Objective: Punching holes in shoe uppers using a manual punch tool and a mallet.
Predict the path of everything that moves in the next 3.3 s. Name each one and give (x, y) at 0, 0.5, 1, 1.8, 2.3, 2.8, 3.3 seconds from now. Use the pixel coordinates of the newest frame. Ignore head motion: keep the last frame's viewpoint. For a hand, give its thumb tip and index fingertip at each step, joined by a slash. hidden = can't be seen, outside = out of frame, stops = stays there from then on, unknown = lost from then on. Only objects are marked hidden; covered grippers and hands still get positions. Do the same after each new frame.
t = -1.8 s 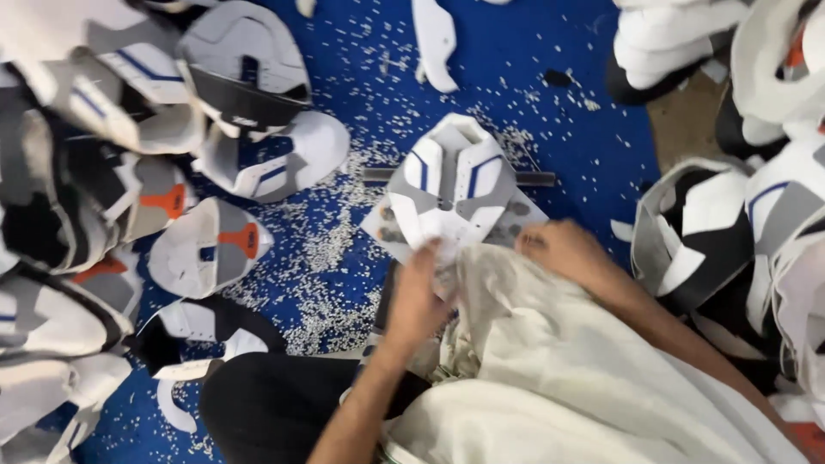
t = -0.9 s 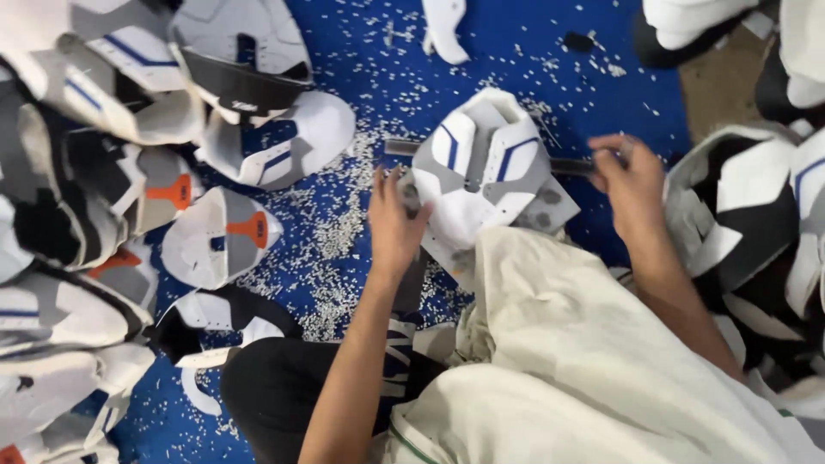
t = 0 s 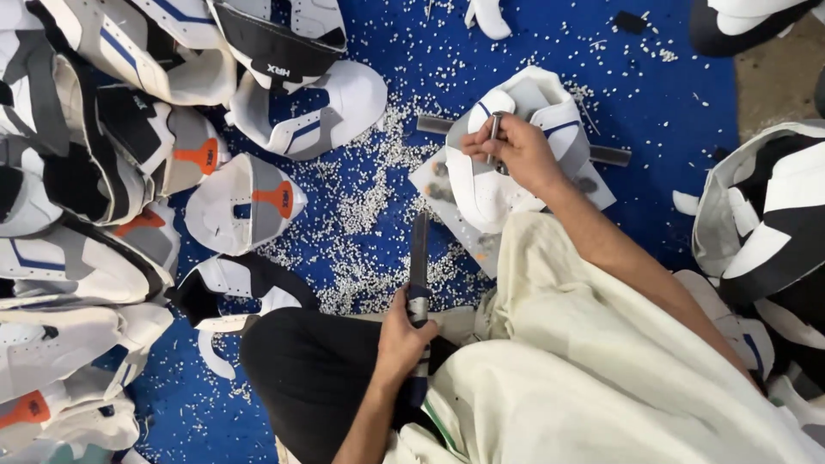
thin metal hole punch: (494, 137) (481, 164) (488, 130) (501, 118) (501, 100) (505, 93) (510, 79)
flat metal mallet bar with wrapped handle: (418, 294) (373, 373) (395, 250) (364, 358) (422, 265) (404, 262) (401, 251)
left hand: (431, 323)/(414, 288) (448, 294)/(418, 270) (436, 295)/(407, 283) (452, 293)/(415, 276) (462, 270)/(431, 246) (458, 277)/(425, 261) (459, 253)/(430, 246)
right hand: (484, 143)/(482, 140) (476, 169)/(462, 155) (482, 131)/(477, 132) (493, 115)/(490, 119) (496, 101)/(494, 105) (499, 90)/(496, 94) (501, 74)/(498, 81)

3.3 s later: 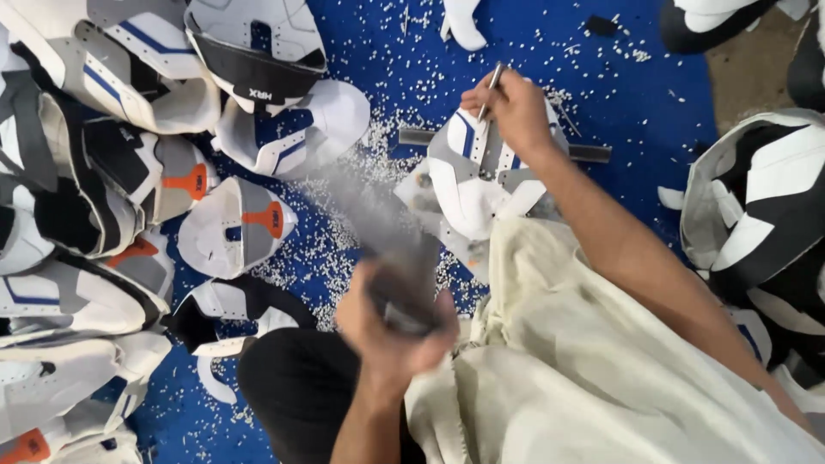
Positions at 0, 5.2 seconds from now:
flat metal mallet bar with wrapped handle: (391, 264) (426, 311)

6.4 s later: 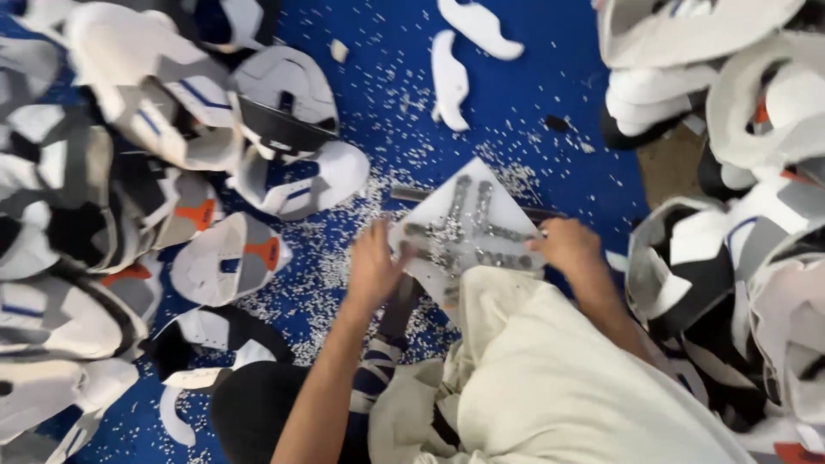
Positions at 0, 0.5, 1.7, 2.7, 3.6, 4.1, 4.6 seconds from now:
thin metal hole punch: (541, 232) (620, 128) hidden hidden (476, 218) (478, 215) (480, 211)
flat metal mallet bar with wrapped handle: (389, 333) (389, 333) (389, 333) (389, 333) (355, 331) (452, 284) (396, 297)
white and grey shoe upper with blue stripes: hidden hidden (510, 133) (477, 199) stops
left hand: (414, 256)/(393, 227) (422, 241)/(406, 214) (456, 144)/(479, 113) (449, 289)/(462, 264) (370, 391)/(340, 351) (448, 334)/(428, 315) (439, 327)/(421, 316)
right hand: (526, 246)/(542, 230) (598, 131)/(611, 121) (523, 147)/(523, 112) (509, 245)/(496, 227) (471, 223)/(468, 225) (471, 249)/(456, 234) (474, 216)/(470, 220)

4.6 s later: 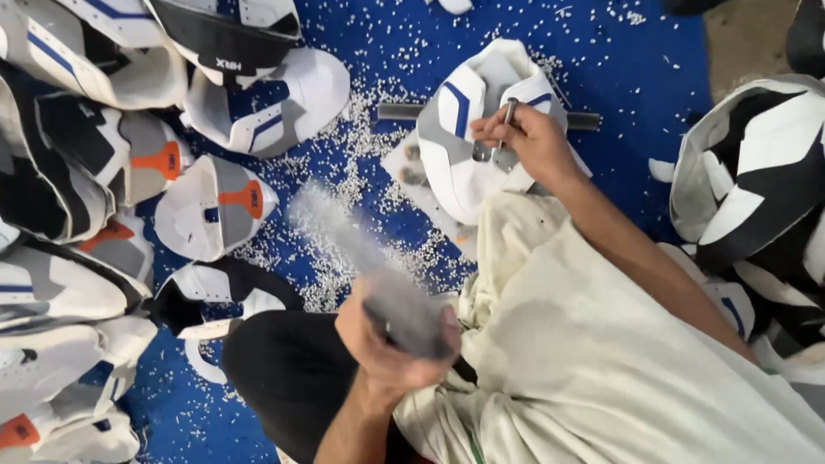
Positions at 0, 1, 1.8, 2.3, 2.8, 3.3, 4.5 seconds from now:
thin metal hole punch: (504, 126) (513, 103) (522, 83) (528, 70) (513, 86) (462, 145) hidden
flat metal mallet bar with wrapped handle: (380, 284) (452, 208) (472, 193) (376, 353) (412, 241) (351, 406) (440, 207)
left hand: (445, 300)/(419, 294) (467, 265)/(435, 245) (467, 251)/(442, 232) (469, 287)/(429, 260) (434, 287)/(407, 276) (428, 313)/(390, 297) (445, 257)/(415, 236)
right hand: (496, 134)/(491, 139) (504, 100)/(499, 107) (507, 117)/(493, 110) (518, 73)/(516, 77) (519, 71)/(511, 79) (458, 150)/(449, 146) (462, 134)/(453, 124)

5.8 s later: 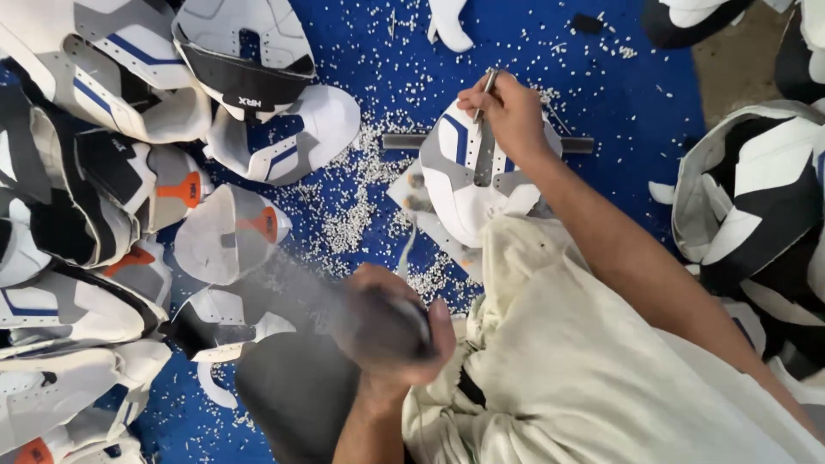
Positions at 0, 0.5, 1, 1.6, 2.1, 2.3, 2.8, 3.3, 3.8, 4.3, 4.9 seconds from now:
thin metal hole punch: (485, 95) (580, 73) (602, 106) hidden hidden hidden hidden (512, 143) (491, 149) (481, 179) (492, 147)
flat metal mallet bar with wrapped handle: (348, 316) (404, 298) (412, 289) (412, 289) (412, 289) (412, 289) (412, 289) (413, 268) (390, 290) (455, 246) (371, 385)
white and grey shoe upper with blue stripes: (487, 162) (487, 162) (485, 68) hidden hidden hidden hidden hidden hidden hidden hidden
white and grey shoe upper with blue stripes: hidden hidden hidden (683, 12) (486, 88) (486, 30) (480, 126) (470, 141) stops
left hand: (437, 292)/(395, 276) (412, 339)/(380, 314) (428, 108)/(399, 94) (441, 239)/(405, 200) (446, 102)/(457, 56) (460, 91)/(473, 49) (448, 193)/(477, 176) (447, 295)/(429, 253) (409, 342)/(374, 300) (461, 283)/(438, 273) (457, 297)/(418, 283)
right hand: (475, 93)/(473, 98) (578, 60)/(559, 65) (595, 99)/(605, 78) (791, 21)/outside (523, 104)/(526, 57) (538, 63)/(525, 31) (533, 190)/(502, 164) (501, 152)/(493, 146) (484, 158)/(480, 160) (480, 178)/(466, 160) (486, 151)/(476, 150)

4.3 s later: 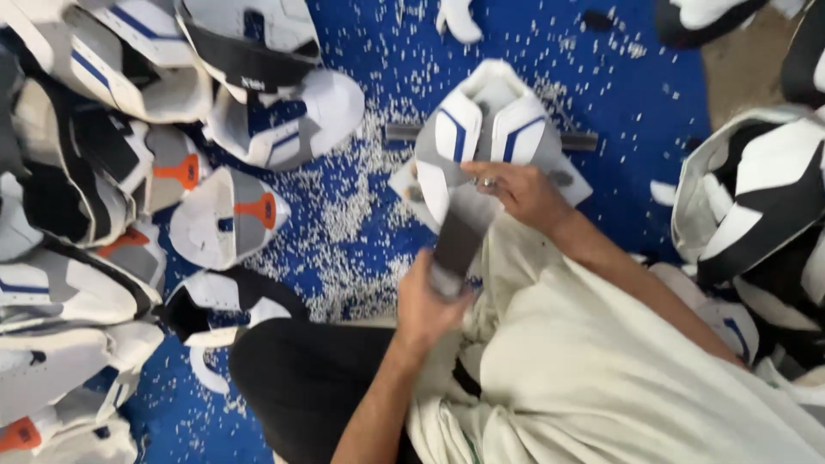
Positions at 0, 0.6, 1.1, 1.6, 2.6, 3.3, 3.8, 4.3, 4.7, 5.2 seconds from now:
thin metal hole punch: (486, 184) (498, 152) (498, 136) (504, 139) (509, 103) (464, 141) (467, 143) (466, 141) (465, 140) hidden
flat metal mallet bar with wrapped handle: (458, 251) (368, 393) (411, 326) (420, 294) (362, 379) (391, 272) (425, 232) (437, 224) (408, 290) (440, 211)
left hand: (462, 289)/(439, 279) (460, 305)/(421, 289) (463, 286)/(432, 265) (463, 271)/(431, 256) (465, 282)/(432, 269) (435, 324)/(399, 305) (441, 288)/(415, 272) (440, 273)/(417, 266) (434, 279)/(406, 266) (444, 269)/(417, 248)
right hand: (485, 183)/(472, 163) (493, 156)/(483, 154) (490, 135)/(484, 138) (493, 135)/(489, 132) (500, 101)/(498, 106) (453, 148)/(450, 148) (455, 148)/(449, 150) (455, 162)/(448, 154) (458, 145)/(454, 148) (463, 141)/(453, 136)

